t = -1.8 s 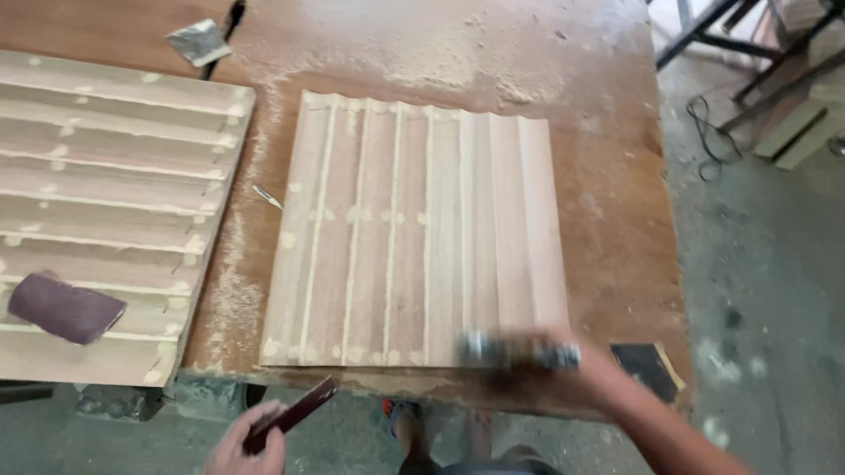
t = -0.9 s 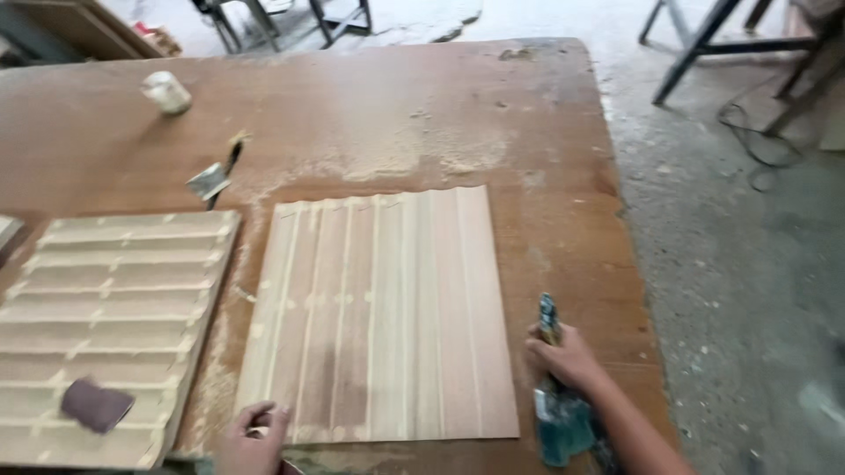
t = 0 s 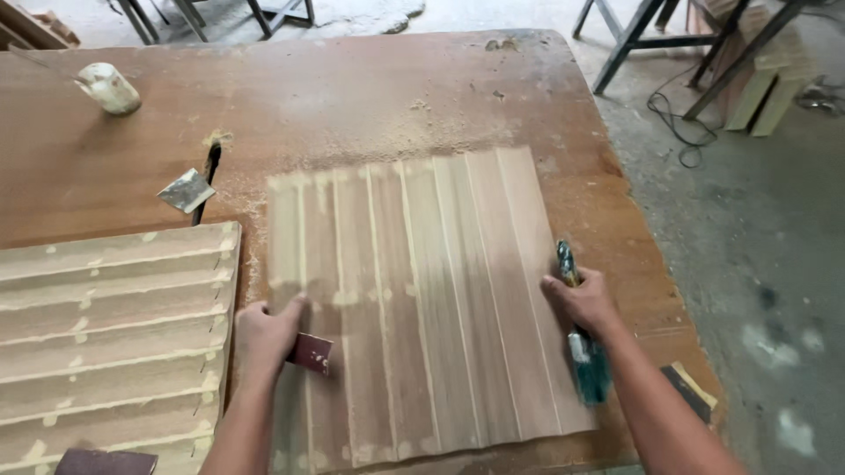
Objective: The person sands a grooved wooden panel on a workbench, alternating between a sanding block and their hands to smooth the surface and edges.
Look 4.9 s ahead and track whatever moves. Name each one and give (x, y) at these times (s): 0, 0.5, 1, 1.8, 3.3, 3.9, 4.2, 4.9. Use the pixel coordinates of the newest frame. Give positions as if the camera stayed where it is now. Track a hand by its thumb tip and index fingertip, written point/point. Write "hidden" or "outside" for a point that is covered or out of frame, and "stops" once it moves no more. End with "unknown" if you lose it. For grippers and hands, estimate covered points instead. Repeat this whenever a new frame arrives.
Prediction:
grooved wooden panel: (420, 301) (422, 242) (420, 332) (414, 247) (449, 313) (473, 307) (449, 318) (448, 311)
green-bristled paintbrush: (580, 327) (636, 327) (622, 392) (588, 357) (613, 369) (612, 373) (611, 375) (611, 320)
folded maroon sandpaper: (306, 351) (265, 367) (251, 430) (255, 379) (296, 425) (336, 413) (335, 403) (419, 418)
left hand: (307, 298)/(283, 312) (229, 276)/(200, 290) (222, 350)/(190, 356) (271, 305)/(233, 276) (328, 358)/(327, 350) (351, 347)/(318, 320) (354, 332)/(334, 328) (420, 351)/(420, 353)
right hand: (549, 279)/(562, 286) (624, 271)/(630, 270) (632, 345)/(638, 363) (566, 299)/(580, 290) (571, 327)/(590, 341) (538, 312)/(551, 326) (572, 331)/(594, 353) (514, 364)/(513, 349)

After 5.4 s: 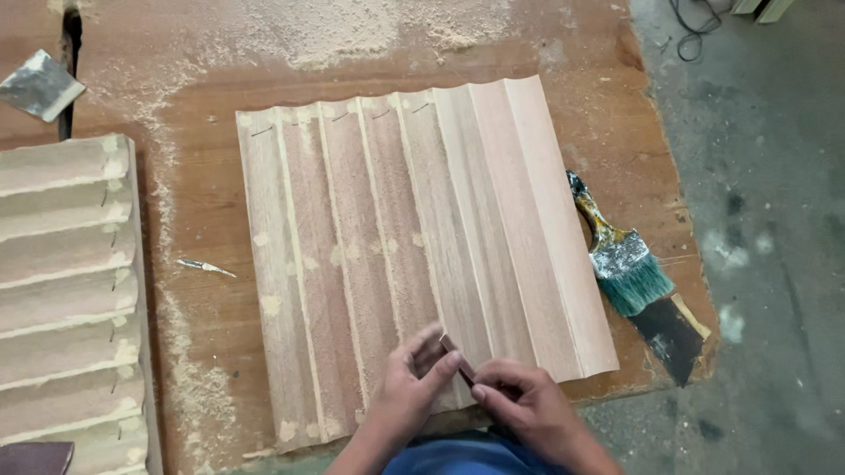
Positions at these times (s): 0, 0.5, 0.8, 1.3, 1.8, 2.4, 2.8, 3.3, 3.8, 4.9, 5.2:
folded maroon sandpaper: (459, 365) (498, 392) (573, 437) (477, 308) (470, 327) (454, 238) (455, 240) (447, 202) (442, 199) (445, 277) (439, 245)
left hand: (457, 358)/(444, 325) (494, 382)/(494, 367) (592, 450)/(573, 421) (504, 340)/(495, 292) (548, 375)/(478, 329) (544, 279)/(462, 236) (548, 287)/(462, 238) (530, 237)/(452, 199) (525, 236)/(448, 199) (363, 201)/(312, 161) (363, 200)/(315, 163)
right hand: (474, 389)/(475, 399) (521, 428)/(518, 424) (604, 444)/(587, 446) (545, 235)/(544, 190) (475, 218)/(492, 172) (477, 211)/(491, 169) (477, 212)/(490, 168) (476, 213)/(488, 171) (476, 212)/(486, 169) (391, 319)/(428, 264) (396, 286)/(428, 236)

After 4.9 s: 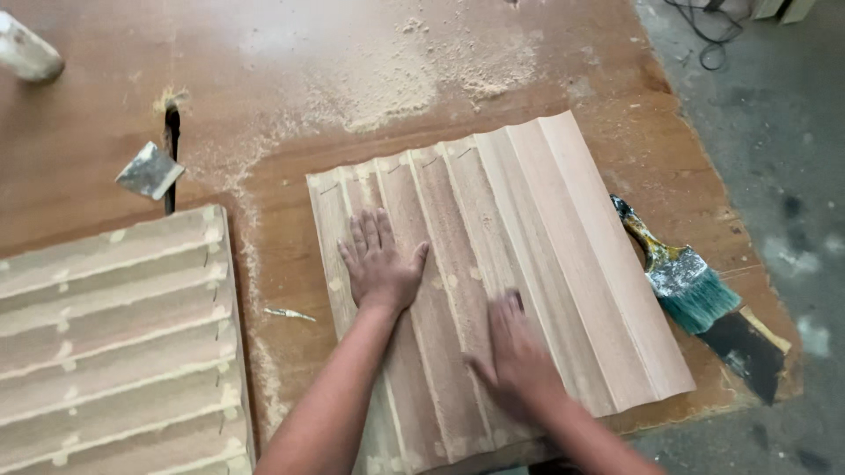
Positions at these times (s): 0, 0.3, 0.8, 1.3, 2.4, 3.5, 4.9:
folded maroon sandpaper: (511, 309) (502, 279) (492, 237) (490, 230) (479, 221) (505, 295) (503, 286)
right hand: (463, 353)/(491, 298) (465, 321)/(490, 270) (439, 276)/(472, 229) (437, 262)/(469, 223) (452, 276)/(474, 214) (481, 368)/(499, 290) (458, 354)/(489, 283)

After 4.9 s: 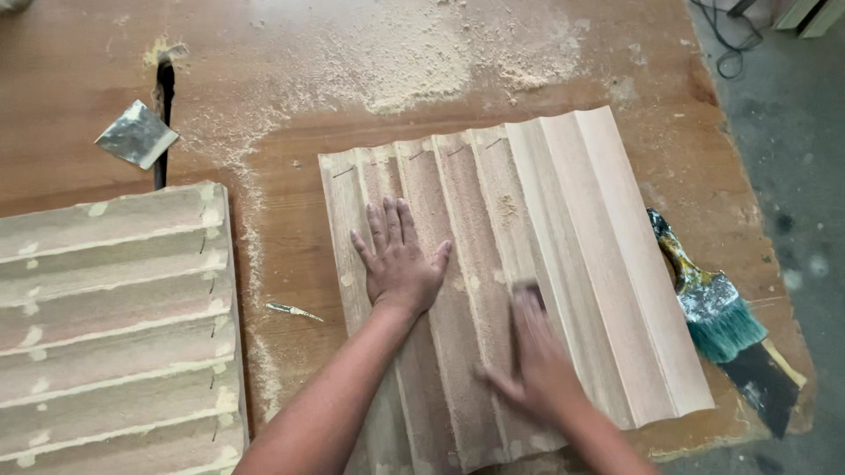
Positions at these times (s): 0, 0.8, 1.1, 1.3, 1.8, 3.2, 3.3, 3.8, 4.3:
folded maroon sandpaper: (528, 301) (513, 254) (514, 254) (510, 247) (515, 265) (511, 192) (523, 240) (588, 354) hidden
left hand: (449, 243)/(401, 205) (448, 244)/(397, 203) (449, 248)/(398, 205) (449, 251)/(401, 207) (448, 247)/(400, 207) (454, 237)/(401, 197) (452, 237)/(401, 196) (497, 271)/(454, 216) (543, 286)/(531, 234)
right hand: (475, 370)/(512, 296) (462, 325)/(501, 247) (451, 327)/(501, 244) (456, 319)/(499, 239) (456, 353)/(502, 259) (459, 241)/(499, 185) (480, 292)/(512, 228) (616, 362)/(600, 344) (569, 212)/(562, 201)

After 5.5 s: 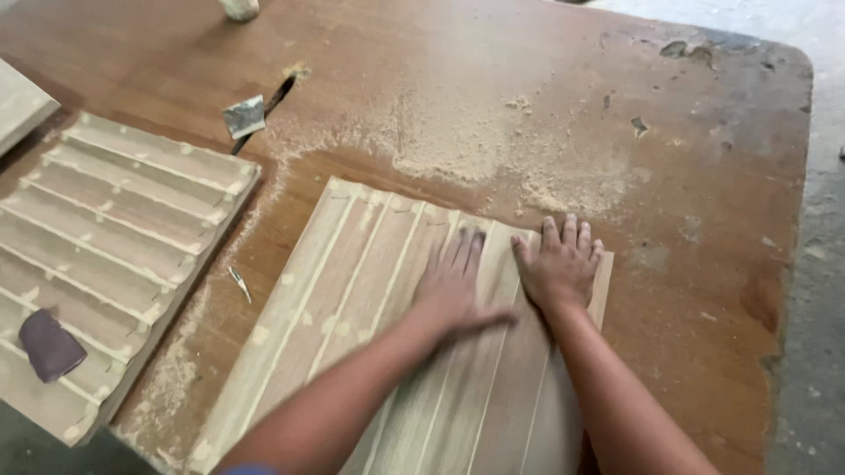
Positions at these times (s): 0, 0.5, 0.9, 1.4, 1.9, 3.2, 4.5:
folded maroon sandpaper: (471, 245) (432, 354) (470, 226) (456, 264) (466, 248) (477, 217) (468, 234)
left hand: (526, 321)/(482, 235) (503, 436)/(459, 349) (548, 277)/(500, 216) (533, 323)/(482, 261) (534, 309)/(489, 245) (524, 280)/(486, 216) (525, 309)/(481, 232)

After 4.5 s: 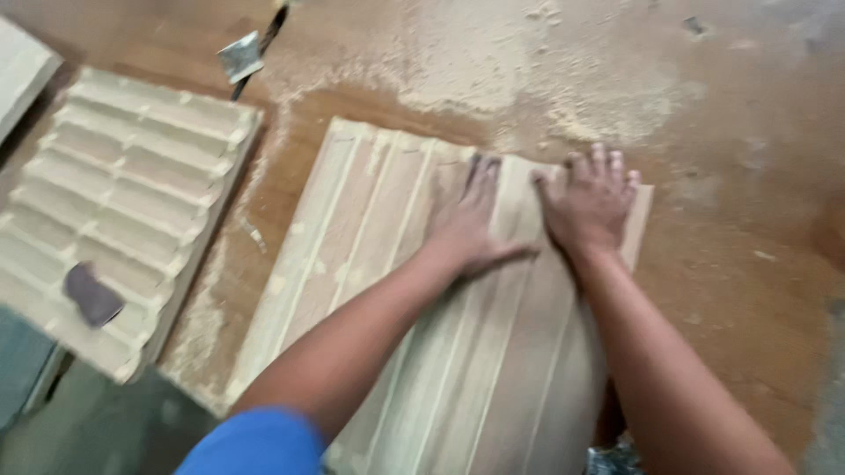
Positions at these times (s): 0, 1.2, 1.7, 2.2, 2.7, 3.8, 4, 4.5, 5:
folded maroon sandpaper: (481, 172) (475, 189) (454, 238) (399, 448) (421, 427) (423, 353) (418, 350) (444, 256) (449, 240)
curved purple sandpaper piece: (92, 294) (92, 294) (92, 294) (92, 294) (92, 294) (297, 351) (295, 342) stops
left hand: (542, 251)/(496, 169) (556, 225)/(503, 172) (535, 285)/(488, 219) outside/(406, 431) (131, 345)/(83, 307) (278, 326)/(311, 291) (358, 258)/(366, 207) (385, 240)/(373, 187) (389, 244)/(377, 187)
right hand: (538, 176)/(569, 163) (544, 171)/(574, 161) (538, 167)/(571, 158) (546, 164)/(574, 156) (435, 417)/(427, 408) (432, 334)/(451, 305) (360, 368)/(427, 328) (384, 281)/(455, 236) (387, 269)/(460, 224)

